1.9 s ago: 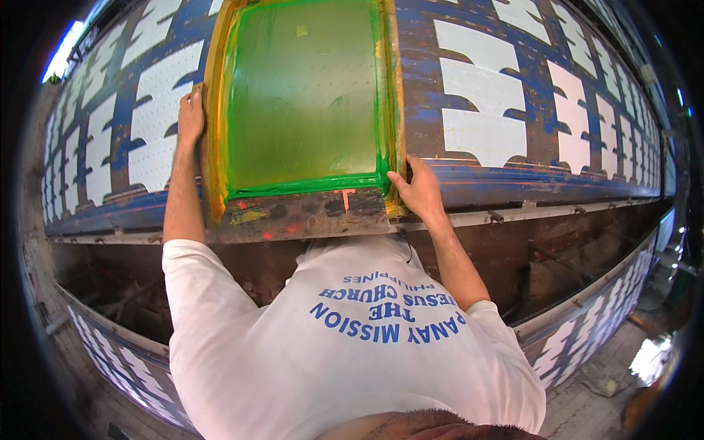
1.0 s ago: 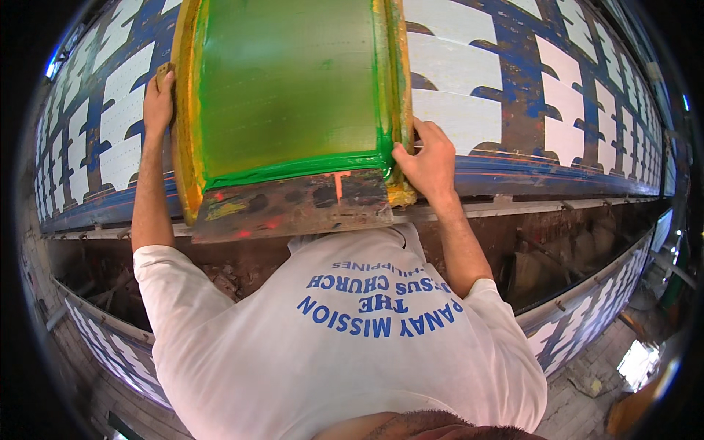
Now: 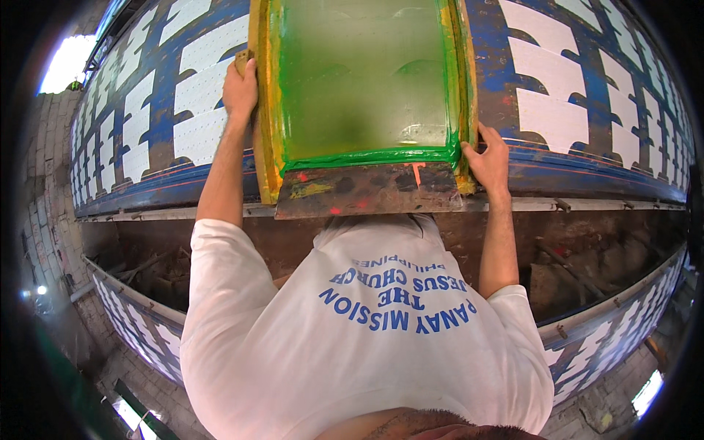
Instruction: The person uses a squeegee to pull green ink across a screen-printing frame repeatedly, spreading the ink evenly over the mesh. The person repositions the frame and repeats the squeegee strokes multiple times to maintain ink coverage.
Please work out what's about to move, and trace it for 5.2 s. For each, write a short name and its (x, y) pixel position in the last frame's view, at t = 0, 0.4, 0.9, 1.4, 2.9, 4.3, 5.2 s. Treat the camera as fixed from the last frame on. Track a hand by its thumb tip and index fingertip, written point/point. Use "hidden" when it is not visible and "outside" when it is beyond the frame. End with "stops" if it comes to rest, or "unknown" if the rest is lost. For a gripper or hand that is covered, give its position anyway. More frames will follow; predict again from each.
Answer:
yellow screen-printing frame with green mesh: (365, 66) (367, 72) (365, 72) (362, 76) (361, 87) (363, 68) (378, 55)
paint-stained wooden squeegee: (370, 189) (351, 190) (360, 176) (361, 170) outside (367, 187) (363, 194)
left hand: (253, 59)/(239, 61) (262, 60)/(246, 65) (269, 47)/(261, 41) (275, 46)/(270, 43) (256, 55)/(260, 59) (259, 53)/(253, 51) (248, 57)/(242, 55)
right hand: (466, 144)/(476, 121) (400, 187)/(405, 151) (391, 189)/(375, 165) (399, 181)/(382, 158) outside (442, 162)/(448, 137) (468, 138)/(479, 111)

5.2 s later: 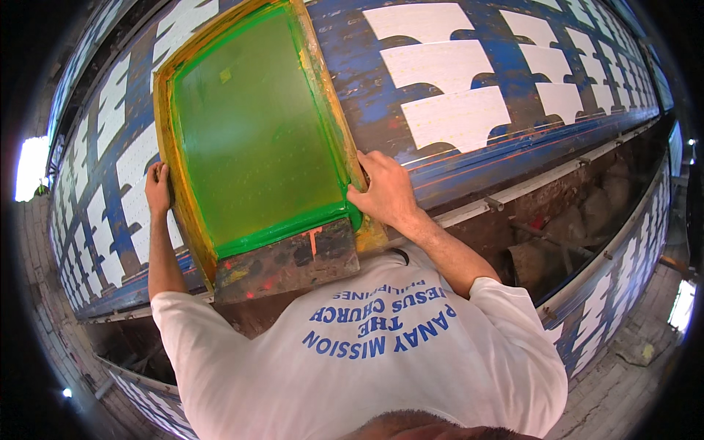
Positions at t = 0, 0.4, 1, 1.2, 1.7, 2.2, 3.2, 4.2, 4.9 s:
yellow screen-printing frame with green mesh: (259, 130) (364, 88) (438, 80) (437, 84) (428, 95) (436, 97) (431, 89) (433, 94) (427, 95)
paint-stained wooden squeegee: (288, 262) (407, 212) (473, 192) (472, 193) (474, 193) (479, 185) (405, 13) (457, 128) (471, 186)
left hand: (164, 163)/(161, 160) (234, 95)/(225, 95) (322, 78)/(308, 78) (320, 77)/(307, 80) (326, 71)/(316, 74) (336, 68)/(322, 68) (327, 78)/(323, 83) (327, 72)/(321, 77) (328, 72)/(312, 69)
right hand: (356, 185)/(361, 152) (477, 132)/(477, 109) (518, 134)/(517, 114) (517, 133)/(519, 114) (494, 207)/(477, 190) (502, 184)/(483, 168) (415, 14)/(403, 10) (471, 126)/(460, 119) (488, 192)/(473, 176)

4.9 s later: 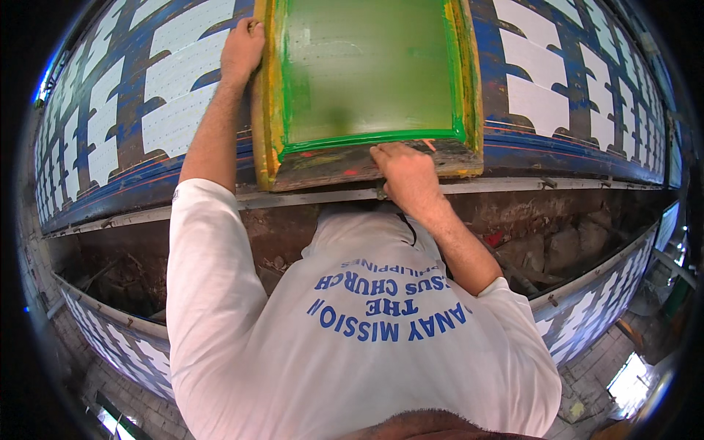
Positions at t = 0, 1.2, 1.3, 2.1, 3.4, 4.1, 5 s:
yellow screen-printing frame with green mesh: (368, 60) (373, 42) (375, 40) (530, 71) (519, 79) stops
paint-stained wooden squeegee: (372, 163) (367, 181) (370, 181) (537, 166) (534, 161) (514, 4) outside
left hand: (260, 24)/(252, 21) (233, 37)/(231, 39) (233, 35)/(232, 37) (451, 16)/(432, 10) (459, 21)/(444, 19) (457, 25)/(442, 26) (456, 27)/(441, 28)
right hand: (393, 175)/(377, 152) (468, 124)/(479, 102) (471, 123)/(481, 102) (571, 133)/(574, 118) (543, 171)/(542, 150) (522, 8)/(517, 4) outside

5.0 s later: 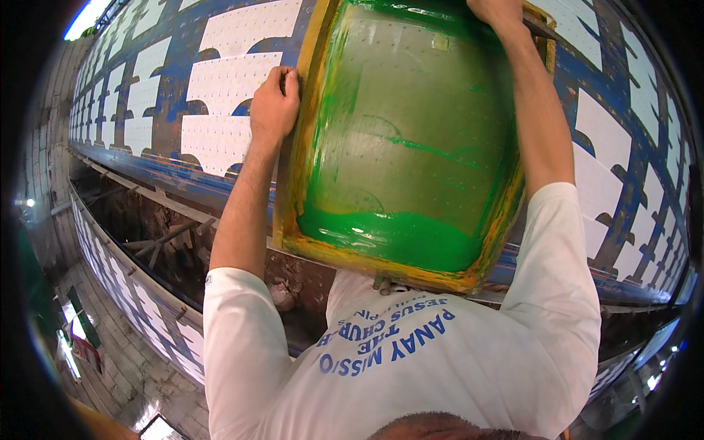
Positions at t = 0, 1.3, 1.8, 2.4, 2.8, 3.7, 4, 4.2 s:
yellow screen-printing frame with green mesh: (416, 137) (420, 134) (420, 114) (424, 126) (454, 130) (583, 194) (578, 200) (566, 184)
paint-stained wooden squeegee: (484, 5) (395, 231) (382, 252) (384, 261) (411, 277) (537, 291) stops
left hand: (293, 73)/(290, 72) (315, 65)/(304, 53) (301, 64)/(292, 58) (295, 69)/(287, 63) (302, 60)/(293, 54) (532, 130)/(515, 111) (526, 125)/(507, 108) (527, 125)/(508, 107)
right hand: outside (407, 252)/(400, 240) (402, 285)/(407, 255) (486, 232)/(506, 215) (513, 244)/(533, 224) (592, 261)/(601, 249) (593, 266)/(605, 253) (558, 306)/(568, 285)

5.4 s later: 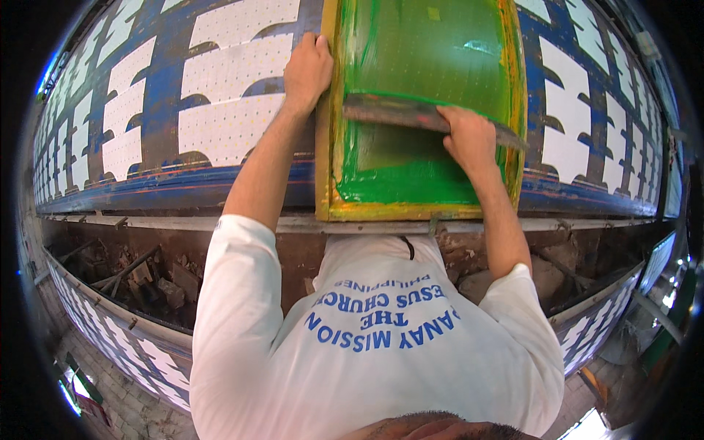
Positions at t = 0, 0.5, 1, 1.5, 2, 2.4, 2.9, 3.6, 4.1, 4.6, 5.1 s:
yellow screen-printing frame with green mesh: (424, 86) (427, 86) (422, 95) (421, 95) (420, 93) (407, 83) (429, 78) (521, 99) (561, 121) (560, 124) (547, 129)
paint-stained wooden squeegee: (431, 119) outside outside (431, 164) (429, 194) (391, 205) (420, 212) (511, 212) (551, 212) stops
left hand: (323, 38)/(317, 42) (312, 45)/(307, 49) (308, 44)/(304, 48) (312, 36)/(306, 41) (318, 42)/(301, 36) (306, 44)/(288, 39) (301, 50)/(288, 49) (411, 30)/(389, 23) (505, 72)/(490, 59) (504, 74)/(484, 62) (514, 74)/(495, 63)
right hand: (450, 132)/(441, 110) outside outside (447, 173)/(440, 159) (442, 209)/(435, 193) (482, 190)/(484, 171) (496, 165)/(502, 148) (566, 166)/(567, 155) (584, 181)/(586, 168) (583, 181)/(591, 168) (560, 227)/(560, 209)

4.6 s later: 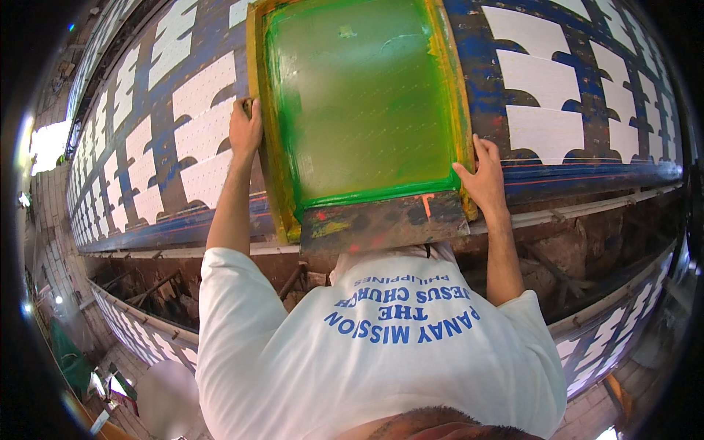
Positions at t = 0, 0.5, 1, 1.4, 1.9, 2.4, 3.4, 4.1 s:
paint-stained wooden squeegee: (385, 222) (379, 222) (383, 204) (364, 85) (345, 8) outside (380, 200) (382, 224)
left hand: (256, 100)/(247, 99) (258, 95)/(254, 92) (260, 92)/(258, 87) (261, 96)/(258, 92) (258, 104)/(255, 104) (257, 105)/(252, 106) (266, 91)/(256, 88) (258, 95)/(248, 92)
right hand: (460, 161)/(476, 135) (396, 241)/(382, 217) (399, 212)/(385, 190) (378, 90)/(367, 78) (354, 12)/(356, 6) outside (393, 201)/(385, 193) (401, 238)/(394, 211)

